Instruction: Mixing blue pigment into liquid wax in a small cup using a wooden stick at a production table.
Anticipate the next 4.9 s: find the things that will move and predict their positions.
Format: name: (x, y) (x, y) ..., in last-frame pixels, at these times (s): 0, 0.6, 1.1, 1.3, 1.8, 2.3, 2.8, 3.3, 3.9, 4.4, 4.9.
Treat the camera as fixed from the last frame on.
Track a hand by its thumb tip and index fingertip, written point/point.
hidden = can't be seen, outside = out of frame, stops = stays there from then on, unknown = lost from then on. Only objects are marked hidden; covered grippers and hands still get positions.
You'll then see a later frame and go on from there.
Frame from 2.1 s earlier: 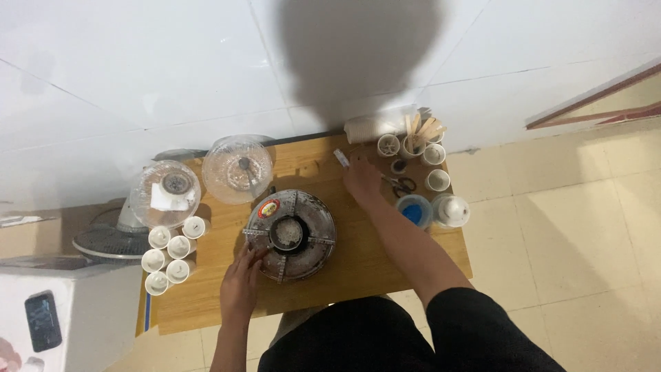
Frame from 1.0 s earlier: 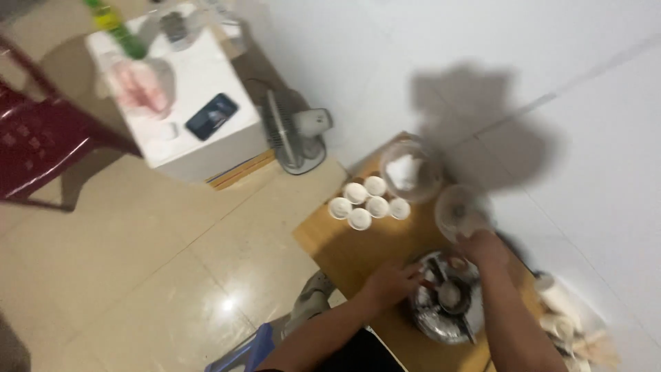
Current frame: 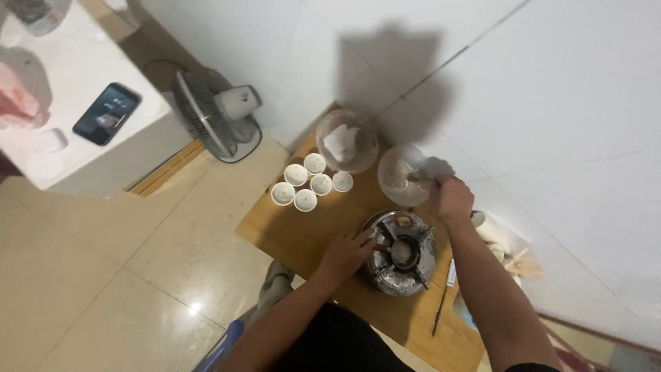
metal spoon: (426, 179) (419, 194) (410, 194) (404, 191) (416, 191) (453, 273) (443, 276) (437, 261) (441, 263) (438, 273) (439, 274)
left hand: (366, 252)/(374, 242) (367, 252)/(374, 241) (371, 251)/(375, 242) (370, 250)/(374, 241) (368, 252)/(376, 241) (370, 254)/(379, 241) (364, 250)/(371, 241) (366, 251)/(380, 235) (372, 249)/(380, 240) (375, 255)/(389, 244) (357, 253)/(371, 246)
right hand: (436, 187)/(437, 191) (426, 198)/(426, 203) (423, 194)/(420, 203) (419, 195)/(415, 203) (434, 200)/(430, 202) (468, 293)/(460, 288) (447, 290)/(447, 284) (436, 282)/(440, 273) (444, 278)/(445, 274) (439, 285)/(438, 280) (439, 285)/(437, 280)

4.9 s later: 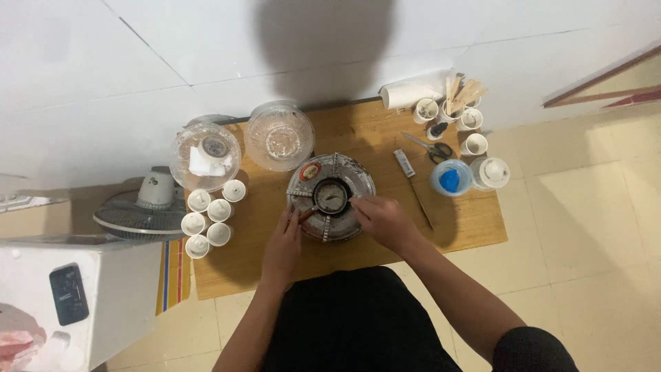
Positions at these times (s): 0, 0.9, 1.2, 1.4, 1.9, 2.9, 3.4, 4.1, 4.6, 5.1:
right hand: (354, 209)/(350, 205) (364, 209)/(364, 204) (364, 206)/(369, 206) (363, 205)/(365, 203) (359, 210)/(360, 205) (352, 205)/(355, 206) (351, 203)/(356, 208) stops

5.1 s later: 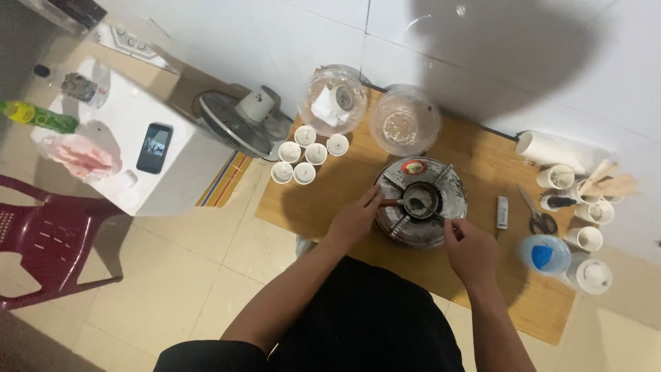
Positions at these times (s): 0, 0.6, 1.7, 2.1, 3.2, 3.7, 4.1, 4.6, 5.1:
metal spoon: (433, 212) (437, 207) (448, 212) (452, 210) (460, 209) (469, 204) (481, 202) (473, 206) (459, 211)
small wax pot with red-brown handle: (418, 200) (418, 202) (420, 205) (421, 204) (422, 199) (429, 192) (438, 190) (420, 200) (420, 201)
left hand: (371, 212)/(380, 194) (373, 214)/(380, 196) (373, 207)/(376, 203) (373, 205)/(375, 206) (372, 210)/(378, 195) (379, 201)/(385, 190) (381, 196)/(388, 188) (371, 214)/(378, 198) (371, 213)/(379, 199)
right hand: (449, 224)/(450, 231) (455, 222)/(455, 227) (469, 224)/(467, 228) (472, 224)/(469, 230) (482, 225)/(476, 232) (492, 223)/(488, 233) (500, 222)/(492, 225) (499, 225)/(489, 232) (476, 224)/(473, 230)

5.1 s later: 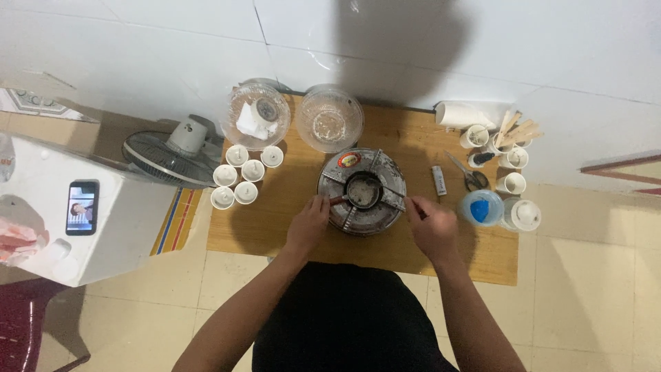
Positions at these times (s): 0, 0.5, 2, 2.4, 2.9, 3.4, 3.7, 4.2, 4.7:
metal spoon: (393, 192) (374, 198) (361, 203) (345, 200) (345, 192) (347, 187) (351, 194) (352, 196) (348, 200)
small wax pot with red-brown handle: (362, 191) (361, 194) (347, 194) (344, 191) (348, 190) (344, 188) (348, 191) (354, 189) (347, 190)
left hand: (321, 215)/(325, 199) (322, 217)/(328, 198) (312, 220)/(318, 202) (305, 219)/(311, 203) (303, 219)/(312, 201) (301, 222)/(309, 203) (304, 216)/(313, 202) (313, 219)/(323, 201) (304, 218)/(315, 199)
right hand: (409, 200)/(409, 206) (386, 203)/(389, 201) (369, 209)/(374, 214) (349, 208)/(354, 217) (353, 199)/(355, 211) (351, 193)/(355, 204) (360, 199)/(363, 209) (358, 212)/(358, 211) (355, 213)/(356, 220)

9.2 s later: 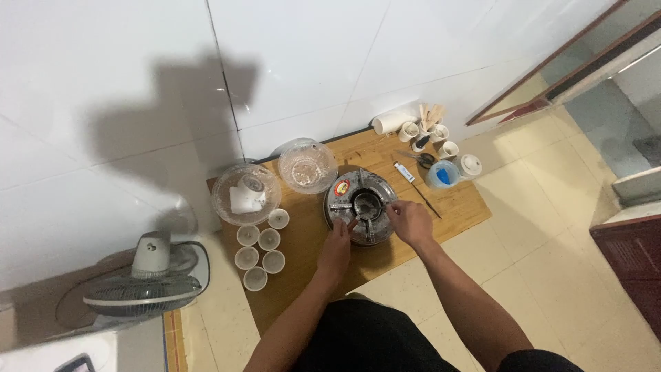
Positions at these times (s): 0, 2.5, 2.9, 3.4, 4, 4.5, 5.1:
metal spoon: (379, 208) hidden hidden (372, 218) (388, 219) (381, 219) (375, 214)

